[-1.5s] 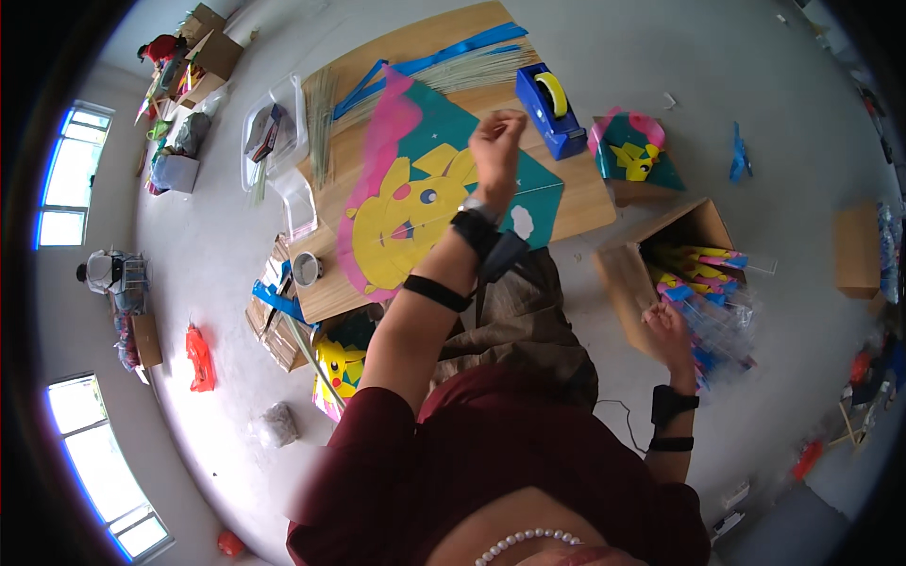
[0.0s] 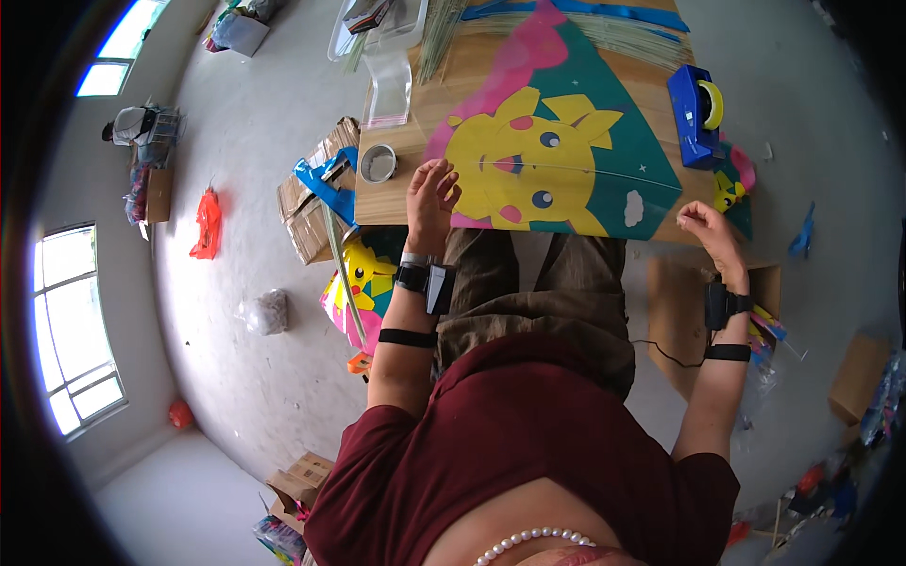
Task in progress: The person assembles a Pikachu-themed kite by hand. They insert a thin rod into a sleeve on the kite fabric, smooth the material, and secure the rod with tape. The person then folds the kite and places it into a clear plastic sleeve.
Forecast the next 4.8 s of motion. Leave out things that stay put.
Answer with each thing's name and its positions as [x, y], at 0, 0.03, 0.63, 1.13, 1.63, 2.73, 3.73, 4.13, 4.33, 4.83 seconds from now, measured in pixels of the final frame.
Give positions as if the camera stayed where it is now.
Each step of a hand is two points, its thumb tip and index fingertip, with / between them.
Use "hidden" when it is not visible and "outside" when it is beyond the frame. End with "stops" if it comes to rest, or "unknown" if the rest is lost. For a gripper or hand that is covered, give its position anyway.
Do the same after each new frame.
left hand: [438, 166]/[438, 163] [440, 166]/[439, 163] [457, 168]/[456, 163] [461, 170]/[461, 169] [462, 169]/[462, 165] [466, 174]/[453, 168] stops
right hand: [679, 218]/[680, 219] [680, 217]/[681, 217] [688, 204]/[687, 205] [687, 198]/[686, 200] stops

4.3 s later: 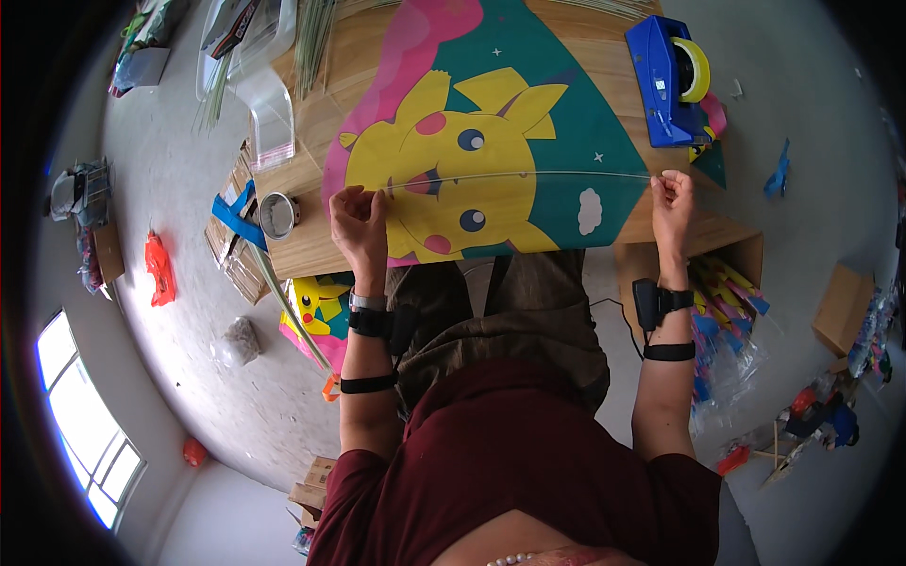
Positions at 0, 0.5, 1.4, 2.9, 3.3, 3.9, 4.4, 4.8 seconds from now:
left hand: [380, 194]/[360, 190] [380, 193]/[361, 189] [384, 190]/[362, 186] [386, 186]/[363, 180] [387, 183]/[365, 179] [387, 179]/[366, 174] [390, 179]/[367, 173] [354, 187]/[341, 184]
right hand: [653, 178]/[662, 173] [653, 177]/[662, 173] [656, 177]/[664, 173] [651, 174]/[662, 168] [649, 172]/[660, 167] [661, 172]/[670, 165] [530, 204]/[554, 160] unknown

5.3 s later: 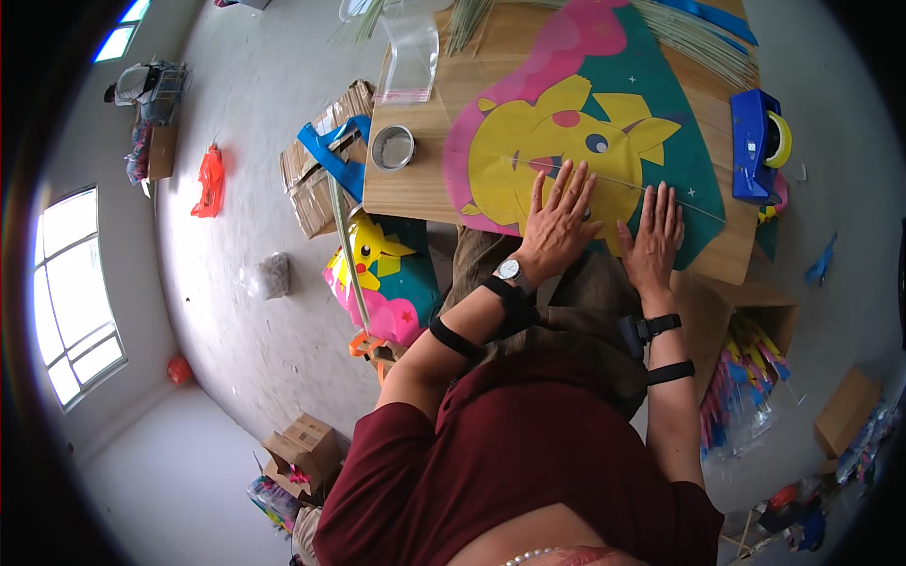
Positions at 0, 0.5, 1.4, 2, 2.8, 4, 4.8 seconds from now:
short clear tape piece: hidden hidden hidden [758, 175] [758, 193] [554, 203] [516, 166]
left hand: [598, 227]/[592, 175] [547, 204]/[513, 156] [556, 205]/[542, 156] [543, 215]/[530, 167] unknown
right hand: [618, 220]/[653, 186] [620, 220]/[651, 186] [767, 216]/[778, 206] [767, 179]/[764, 181] [765, 198]/[762, 197] [563, 204]/[563, 197] [539, 195]/[538, 179]

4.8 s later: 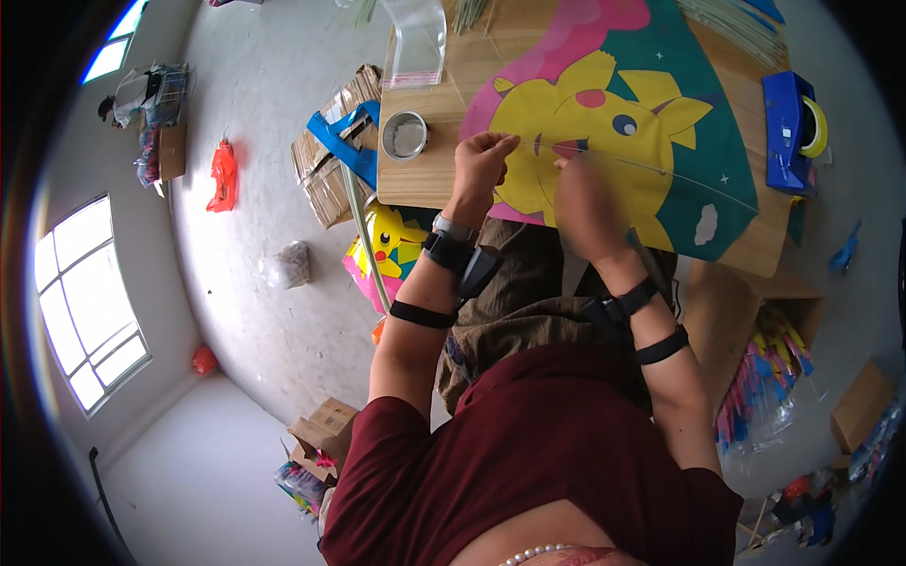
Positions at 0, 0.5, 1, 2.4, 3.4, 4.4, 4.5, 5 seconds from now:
Pikachu kite sheet: [620, 137] [620, 137] [620, 137] [620, 137] [620, 137] [614, 109] [616, 111] [625, 123]
thin kite rod: [648, 166] [648, 166] [648, 166] [648, 166] [648, 166] [638, 146] [642, 148] [649, 161]
left hand: [515, 136]/[514, 143] [514, 138]/[512, 143] [513, 138]/[511, 144] [518, 168]/[532, 132] [532, 178]/[535, 136] [539, 218]/[550, 176] [536, 220]/[543, 180] [540, 234]/[543, 195]
right hand: [564, 182]/[562, 164] [553, 179]/[542, 147] [552, 178]/[534, 139] [547, 173]/[539, 140] [599, 214]/[604, 175] [744, 180]/[749, 179] [751, 193]/[759, 189] [728, 205]/[726, 218]

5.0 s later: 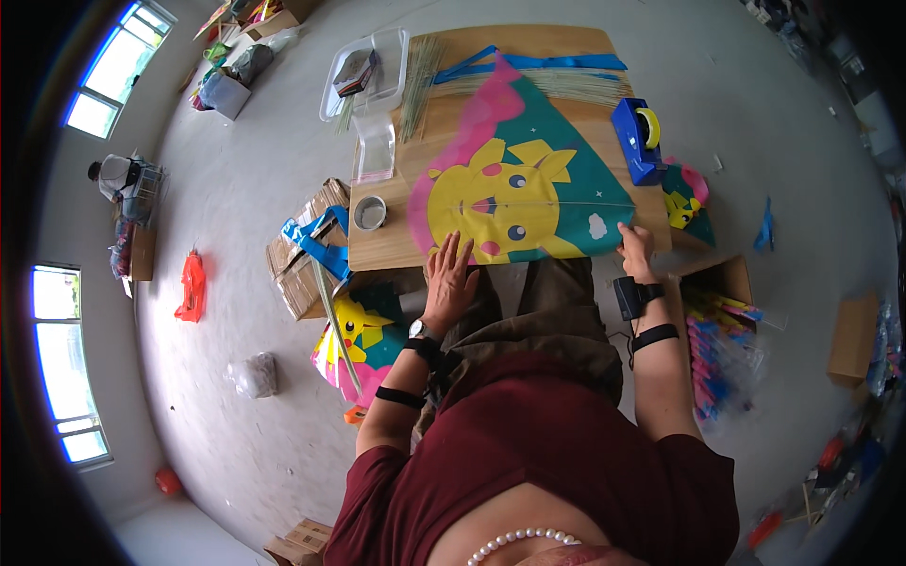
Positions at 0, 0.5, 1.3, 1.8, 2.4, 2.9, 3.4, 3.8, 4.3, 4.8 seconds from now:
Pikachu kite sheet: [518, 181] [514, 180] [519, 239] [545, 225] [549, 254] [542, 258] [539, 259] [542, 263] [562, 259] [562, 259]
thin kite rod: [542, 204] [522, 199] hidden hidden hidden hidden hidden hidden hidden hidden
left hand: [475, 275]/[471, 241] [486, 269]/[480, 233] [546, 166]/[544, 145] [531, 142]/[530, 125] [539, 149]/[545, 139] [535, 143]/[542, 139] [545, 162]/[538, 150] [527, 175]/[522, 166] [551, 176]/[547, 169] [558, 174]/[555, 168]
right hand: [618, 221]/[620, 230] [619, 171]/[618, 173] [529, 198]/[533, 173] [557, 129]/[556, 106] [562, 141]/[556, 115] [586, 165]/[564, 142] [555, 134]/[566, 127] [615, 140]/[618, 132] [650, 156]/[653, 160] [656, 160]/[655, 165]

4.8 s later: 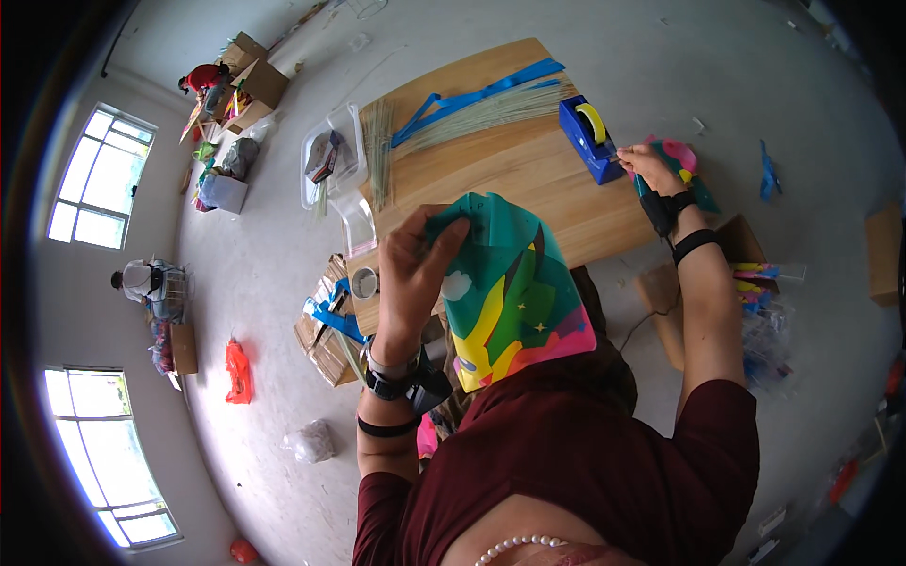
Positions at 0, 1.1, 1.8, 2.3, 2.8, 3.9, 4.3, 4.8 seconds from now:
Pikachu kite sheet: [511, 293] [470, 314] [448, 322] [448, 319] [448, 319] [453, 324] stops
short clear tape piece: [612, 149] [506, 166] [419, 221] [419, 219] [418, 219] [421, 202] [415, 207] [414, 214]
left hand: [463, 226]/[467, 218] [427, 235]/[442, 227] [408, 241]/[422, 222] [410, 239]/[423, 221] [415, 231]/[426, 219] [427, 232]/[434, 226] [424, 237]/[433, 229] [428, 244]/[434, 238]
right hand: [617, 150]/[618, 156] [546, 155]/[526, 158] [451, 200]/[424, 213] [447, 199]/[426, 212] [445, 201]/[426, 210] [417, 193]/[434, 185] [413, 202]/[428, 191] [412, 208]/[422, 209]

